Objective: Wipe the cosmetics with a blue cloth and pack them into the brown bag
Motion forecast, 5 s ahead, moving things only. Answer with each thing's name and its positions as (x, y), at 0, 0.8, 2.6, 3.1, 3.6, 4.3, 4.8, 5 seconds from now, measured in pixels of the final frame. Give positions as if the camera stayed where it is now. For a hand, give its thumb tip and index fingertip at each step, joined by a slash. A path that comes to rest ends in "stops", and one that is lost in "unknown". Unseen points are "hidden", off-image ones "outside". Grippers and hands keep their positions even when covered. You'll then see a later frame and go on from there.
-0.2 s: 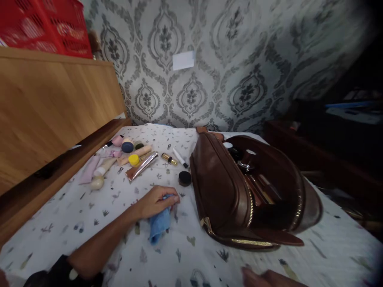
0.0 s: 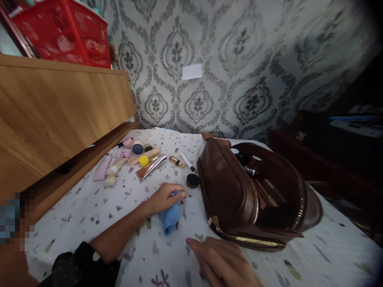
blue cloth: (171, 218) (152, 186) (139, 183) hidden hidden (163, 201) (159, 206) (162, 195)
cream tube with white cap: (117, 166) (117, 166) (112, 169) hidden hidden (169, 188) (172, 198) (172, 200)
left hand: (185, 192)/(181, 200) (152, 168)/(151, 167) (138, 164)/(138, 167) unknown
right hand: (197, 244)/(180, 238) (167, 201)/(163, 196) (168, 205)/(162, 200) (168, 209)/(160, 202) (169, 206)/(162, 200) (165, 201)/(167, 185) (161, 209)/(163, 198) (168, 203)/(166, 188)

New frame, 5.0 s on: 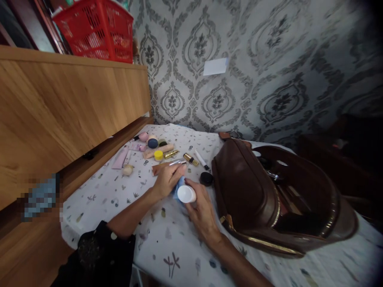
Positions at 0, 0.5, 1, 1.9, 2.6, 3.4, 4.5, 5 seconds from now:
blue cloth: (179, 187) (158, 173) (156, 174) (162, 179) (177, 193) (170, 214) (168, 219) (167, 220)
cream tube with white cap: (187, 194) (177, 194) (176, 195) (182, 184) hidden hidden hidden hidden
small jar with yellow lid: (159, 155) (159, 155) (158, 154) (170, 161) (188, 192) (191, 194) (186, 197) (184, 195)
left hand: (186, 165)/(181, 178) (159, 157)/(158, 148) (161, 158)/(158, 152) (172, 162)/(169, 156) (183, 161)/(185, 168) (179, 176)/(191, 185) (187, 192)/(189, 186) (189, 197)/(187, 194)
right hand: (184, 196)/(182, 182) (180, 204)/(176, 187) (178, 202)/(177, 188) (186, 194)/(184, 180) (181, 198)/(184, 181) (188, 197)/(190, 192) (179, 203)/(185, 194) (177, 204)/(181, 198)

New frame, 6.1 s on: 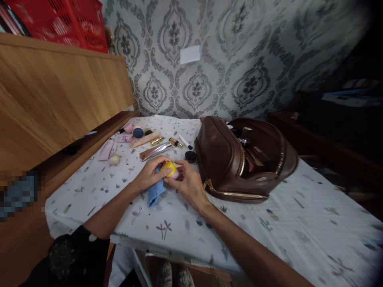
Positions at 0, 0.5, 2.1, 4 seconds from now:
blue cloth: (156, 191) (155, 193) (212, 223) hidden
small jar with yellow lid: (171, 170) (168, 175) (268, 147) hidden
left hand: (171, 168)/(173, 163) (171, 166)/(173, 161) (245, 174)/(243, 178) (234, 199)/(254, 187)
right hand: (166, 178)/(172, 163) (164, 183)/(166, 174) (261, 160)/(272, 135) (245, 175)/(239, 177)

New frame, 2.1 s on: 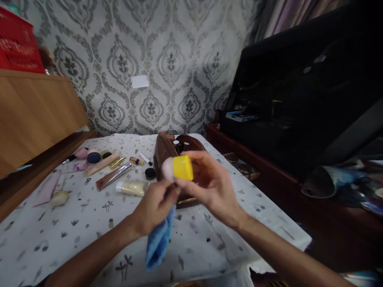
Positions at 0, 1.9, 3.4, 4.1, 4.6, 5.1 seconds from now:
blue cloth: (159, 239) hidden hidden (130, 206) (131, 202) (129, 205)
small jar with yellow lid: (179, 168) hidden (190, 181) stops
left hand: (178, 186)/(181, 188) (181, 207)/(192, 191) (176, 207)/(185, 191) (135, 185)/(136, 186) (132, 178)/(132, 183) (138, 189)/(136, 183)
right hand: (174, 180)/(181, 158) (189, 182)/(185, 185) (205, 181)/(196, 190) (131, 204)/(120, 191) (133, 196)/(131, 181) (135, 196)/(136, 179)

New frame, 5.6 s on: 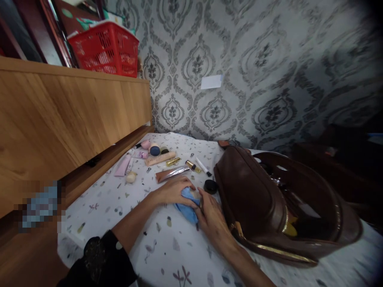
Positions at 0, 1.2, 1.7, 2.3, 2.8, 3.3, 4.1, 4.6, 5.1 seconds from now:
blue cloth: (188, 207) (183, 194) (185, 205) (186, 204) (192, 209) (186, 202) (179, 198) (174, 196) (142, 171)
cream tube with white cap: hidden (194, 207) (193, 215) (194, 214) (197, 220) (196, 213) (194, 197) (193, 199) (189, 198)
left hand: (198, 210)/(195, 193) (187, 178)/(185, 181) (192, 188)/(192, 191) (192, 185)/(191, 192) (198, 185)/(198, 195) (195, 177)/(196, 185) unknown
right hand: (196, 204)/(195, 190) (191, 216)/(192, 196) (191, 222)/(191, 200) (194, 223)/(193, 201) (196, 210)/(196, 197) (200, 203)/(199, 197) (202, 197)/(204, 188) (198, 207)/(198, 197) (196, 210)/(192, 201)

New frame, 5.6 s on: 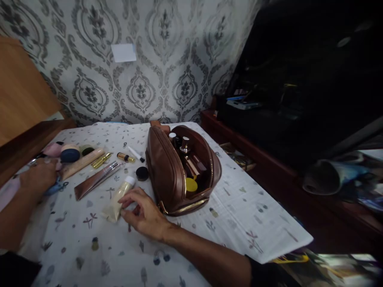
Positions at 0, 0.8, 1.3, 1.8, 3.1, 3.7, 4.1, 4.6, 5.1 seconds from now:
blue cloth: (54, 188) (78, 267) (107, 235) (104, 232) (91, 217) (98, 228) (98, 228) (111, 214) (101, 213)
cream tube with white cap: (119, 199) hidden hidden hidden (124, 190) (124, 190) (127, 184) (119, 179) (116, 189)
small pink patterned tube: (57, 165) (124, 194) (128, 199) (129, 193) (116, 217) (115, 227) (115, 226) (120, 230) (120, 230)
left hand: (65, 162)/(56, 169) (118, 206)/(115, 198) (118, 191)/(125, 188) (114, 188)/(120, 191) (97, 179)/(101, 186) (116, 189)/(113, 196) (131, 189)/(125, 185) (121, 174)/(114, 169) (103, 171)/(103, 171)
right hand: (120, 217)/(118, 209) (111, 222)/(113, 197) (107, 225)/(122, 203) (116, 209)/(122, 194) (110, 236)/(109, 216) (104, 248)/(106, 220) (103, 244)/(108, 222) (124, 206)/(124, 187) (124, 197)/(124, 206)

